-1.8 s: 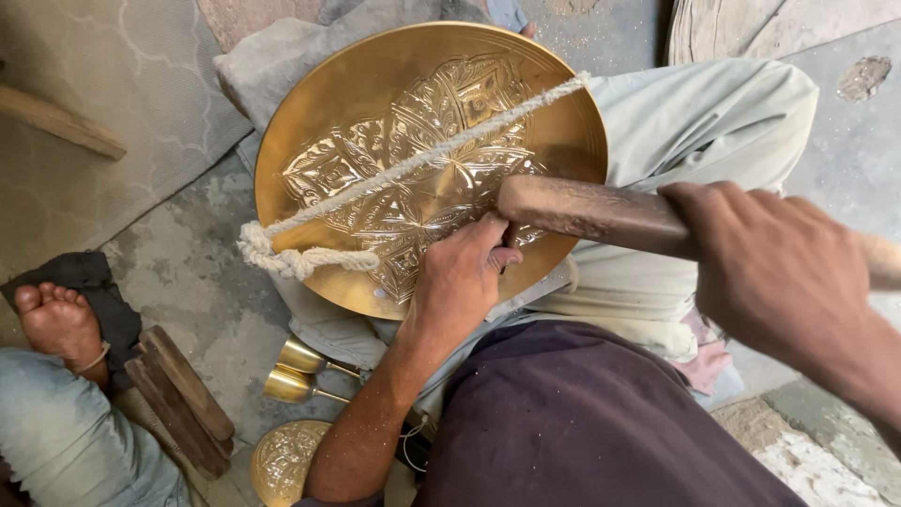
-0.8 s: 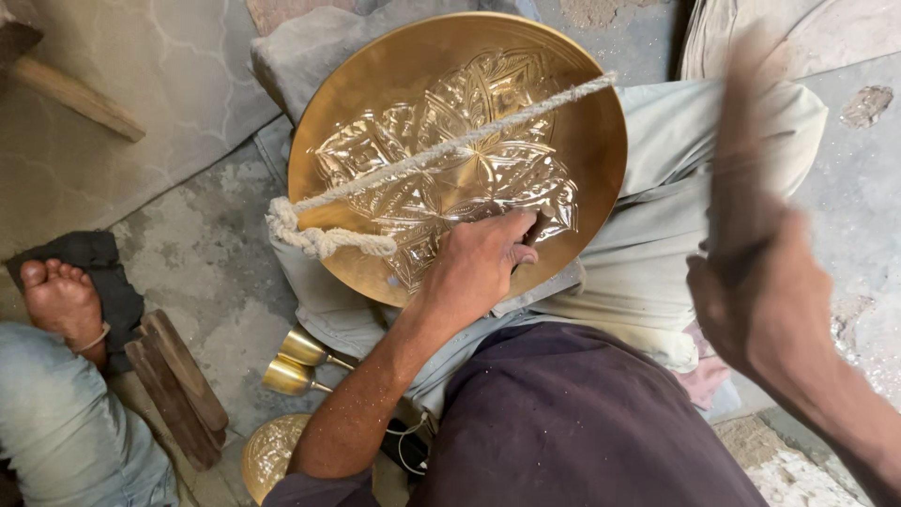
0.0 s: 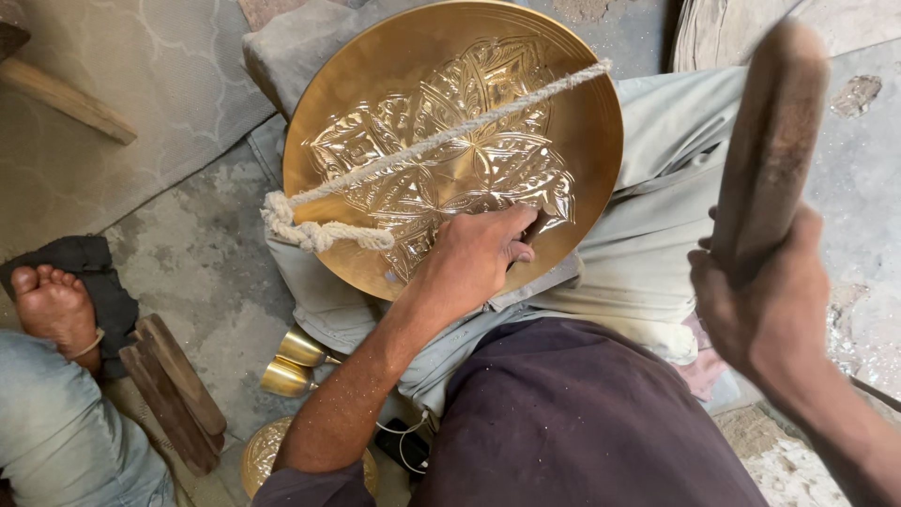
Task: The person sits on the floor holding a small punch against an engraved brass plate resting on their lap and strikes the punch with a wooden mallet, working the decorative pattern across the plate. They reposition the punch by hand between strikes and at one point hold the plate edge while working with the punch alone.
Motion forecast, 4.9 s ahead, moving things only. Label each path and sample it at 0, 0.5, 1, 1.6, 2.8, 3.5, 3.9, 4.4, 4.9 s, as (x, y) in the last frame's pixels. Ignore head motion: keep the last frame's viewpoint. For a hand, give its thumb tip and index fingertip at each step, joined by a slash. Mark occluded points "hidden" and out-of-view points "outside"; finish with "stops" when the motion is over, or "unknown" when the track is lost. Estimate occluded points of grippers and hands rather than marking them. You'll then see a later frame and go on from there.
wooden mallet stick: (760, 183) (726, 228) (698, 241) (742, 241) (707, 157) (445, 165) (468, 178) (479, 165) (495, 157)
small metal punch: (535, 227) (537, 229) (539, 230) (544, 239) (391, 282) (402, 265) (419, 269) (420, 257) (430, 250)
left hand: (532, 247)/(525, 228) (530, 249)/(530, 230) (533, 255)/(536, 229) (528, 255)/(541, 238) (417, 270)/(400, 272) (424, 252)/(407, 261) (433, 252)/(415, 257) (434, 244)/(418, 252) (444, 243)/(429, 250)
right hand: (714, 251)/(765, 200) (702, 280)/(741, 218) (714, 273)/(721, 219) (694, 289)/(743, 244) (685, 224)/(722, 162) (503, 130)/(423, 90) (464, 183)/(390, 162) (489, 155)/(412, 129) (521, 144)/(450, 115)

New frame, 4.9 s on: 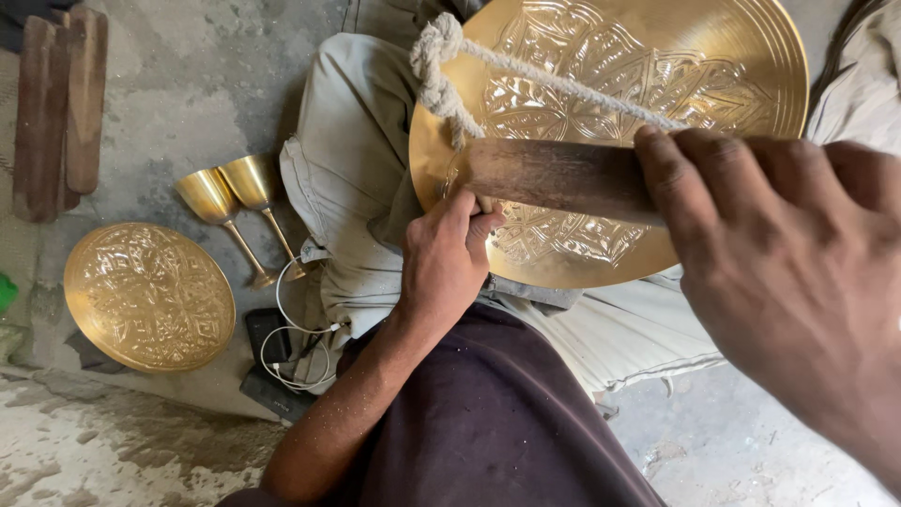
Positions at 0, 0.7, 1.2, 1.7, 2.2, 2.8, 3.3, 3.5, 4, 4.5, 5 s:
wooden mallet stick: (662, 186) (642, 150) (644, 137) (635, 139) (629, 156) (628, 141) (628, 180) (653, 188) (658, 195) (669, 205) (747, 227)
small metal punch: (483, 206) (482, 204) (483, 205) (484, 205) (482, 215) (481, 220) (483, 232) (479, 248) (482, 238) (485, 228) (489, 216)
left hand: (499, 210)/(483, 205) (502, 216)/(481, 211) (505, 221)/(483, 211) (505, 225)/(486, 211) (507, 229)/(485, 221) (509, 232)/(481, 230) (509, 239)/(481, 234) (505, 243)/(483, 244) (507, 253)/(484, 245) (507, 250)/(482, 249) (522, 227)/(505, 218)
right hand: (691, 195)/(666, 119) (709, 174)/(689, 110) (693, 168)/(681, 87) (703, 189)/(694, 120) (698, 180)/(692, 104) (694, 182)/(677, 101) (668, 163)/(637, 111) (648, 171)/(629, 119) (636, 188)/(622, 146) (635, 210)/(616, 159) (799, 273)/(822, 184)

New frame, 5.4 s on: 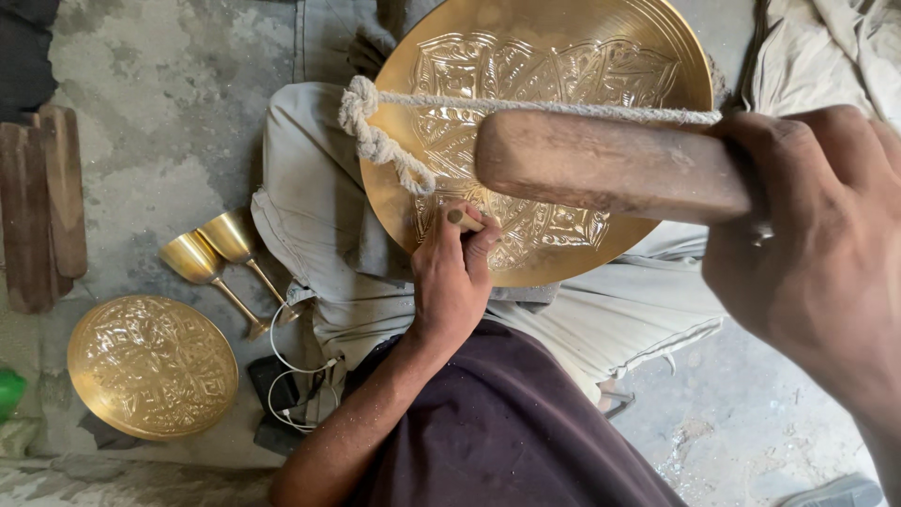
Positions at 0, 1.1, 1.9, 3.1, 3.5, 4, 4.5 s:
wooden mallet stick: (690, 175) (607, 156) (634, 171) (574, 164) (621, 166) stops
small metal punch: (469, 223) (465, 232) hidden (469, 238) (475, 244) (474, 251) hidden
left hand: (497, 225)/(480, 219) (493, 229)/(477, 229) (494, 237)/(480, 237) (498, 239)/(482, 242) (505, 242)/(485, 246) (506, 245)/(489, 240) (508, 249)/(493, 243)
right hand: (742, 187)/(733, 112) (651, 187)/(655, 117) (615, 159)/(614, 141) (614, 146)/(625, 137) (603, 145)/(628, 134) (644, 148)/(639, 138) (645, 157)/(636, 146)

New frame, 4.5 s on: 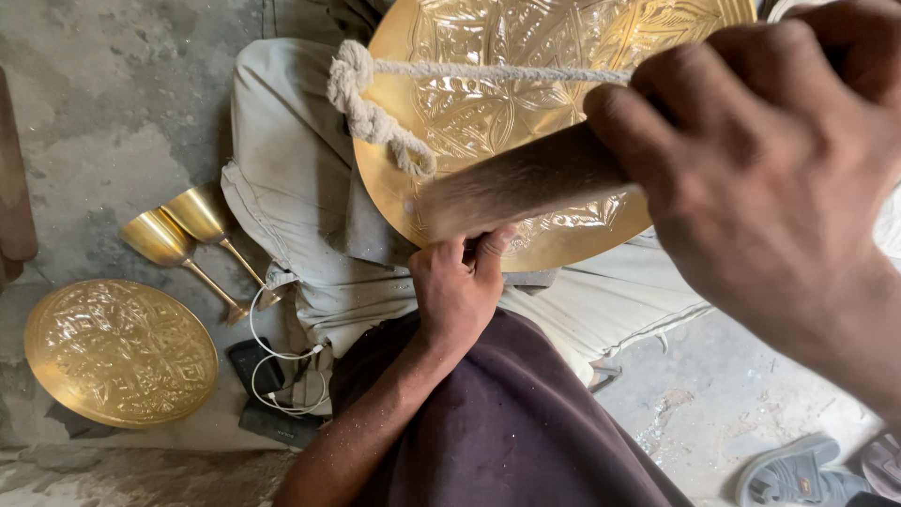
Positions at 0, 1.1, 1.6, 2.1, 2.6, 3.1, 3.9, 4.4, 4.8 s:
wooden mallet stick: (648, 141) (734, 182) (852, 231) (833, 249) (865, 264) (896, 279) (855, 267) (836, 267) (781, 314)
small metal punch: hidden (438, 220) (525, 195) (520, 200) (524, 201) (521, 200) (519, 207) stops
left hand: (509, 228)/(492, 221) (478, 223)/(466, 217) (532, 219)/(530, 189) (506, 209)/(521, 204) (517, 213)/(525, 204) (507, 212)/(521, 206) (508, 218)/(514, 213) (500, 219)/(514, 214) (496, 218)/(516, 214)
right hand: (669, 128)/(659, 116) (762, 202)/(779, 160) (705, 279)/(748, 270) (675, 271)/(717, 227) (711, 279)/(739, 236) (715, 269)/(734, 231) (698, 282)/(731, 239) (686, 289)/(717, 245) (673, 307)/(673, 268)

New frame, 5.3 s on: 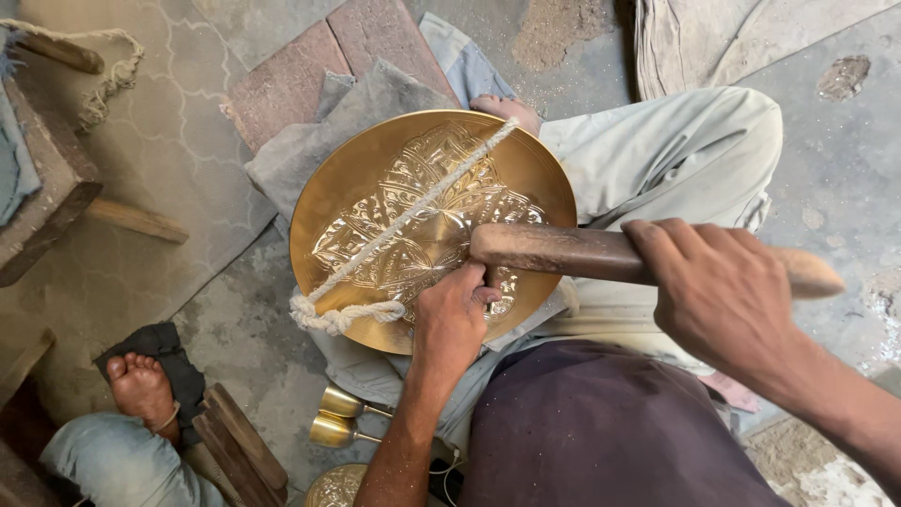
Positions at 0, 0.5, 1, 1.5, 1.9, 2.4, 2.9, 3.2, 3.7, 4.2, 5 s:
wooden mallet stick: (650, 259) (690, 216) (606, 322) stops
small metal punch: (490, 275) (356, 350) (298, 350) (213, 349) (224, 303) (256, 364) (560, 324) (665, 207) (381, 134) (397, 169) (422, 222)
large engraved brass plate: (432, 232) (432, 232) (429, 228) (411, 273) (413, 237) (417, 224) (417, 224) (410, 226) (376, 251) stops
knotted white rope: (398, 223) (398, 223) (398, 223) (272, 272) (289, 240) (299, 304) (274, 281) (256, 265) (227, 238) (284, 159) (388, 210)
left hand: (479, 287)/(485, 273) (375, 342)/(365, 337) (322, 298)/(290, 263) (239, 307)/(235, 292) (256, 279)/(250, 268) (286, 352)/(275, 339) (430, 367)/(397, 363) (330, 280)/(288, 245) (184, 223)/(188, 225) (240, 175)/(249, 184) (368, 234)/(337, 218)
right hand: (667, 257)/(640, 225) (686, 271)/(721, 212) (567, 276)/(576, 236) (436, 165)/(440, 100) (490, 228)/(514, 205) (580, 180)/(615, 207) (519, 327)/(507, 301) (605, 166)/(602, 136) (306, 127)/(326, 117) unknown

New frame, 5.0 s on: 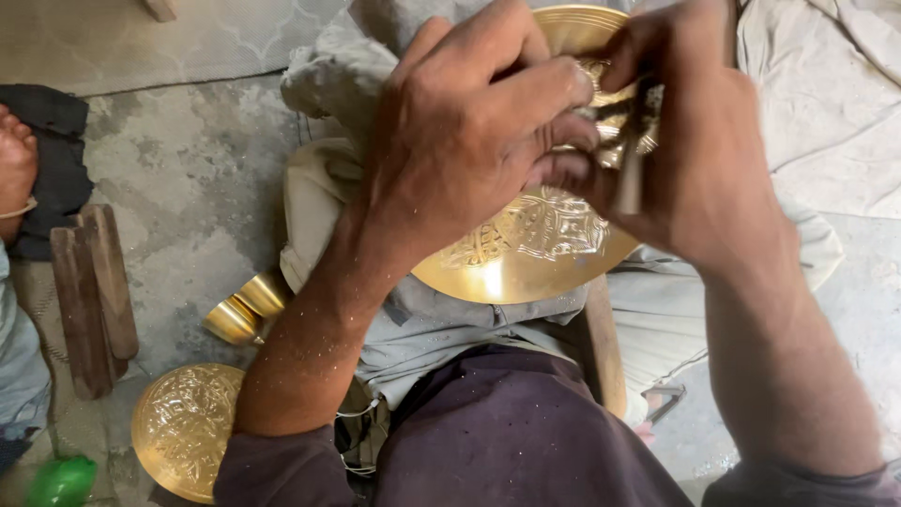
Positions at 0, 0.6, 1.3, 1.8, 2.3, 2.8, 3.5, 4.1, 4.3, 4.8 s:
small metal punch: (633, 152) (726, 107) (782, 97) (721, 339) (570, 314) (554, 299) (547, 298) (548, 300) (548, 303) (550, 313)
knotted white rope: (598, 120) (578, 96) (548, 96) (555, 95) (555, 95) (555, 95) hidden hidden hidden hidden
left hand: (569, 130)/(547, 93) (438, 102)/(432, 56) (430, 122)/(399, 58) (402, 252)/(364, 242) (393, 227)/(370, 210) (407, 258)/(386, 230) (415, 273)/(395, 248) (416, 273)/(395, 250) (417, 274)/(393, 251) (416, 272)/(401, 253)
right hand: (567, 144)/(648, 82) (676, 122)/(732, 73) (737, 123)/(758, 80) (672, 281)/(668, 258) (549, 301)/(549, 283) (531, 291)/(531, 275) (528, 291)/(533, 276) (528, 296)/(530, 278) (525, 298)/(529, 283) (530, 311)/(528, 297)

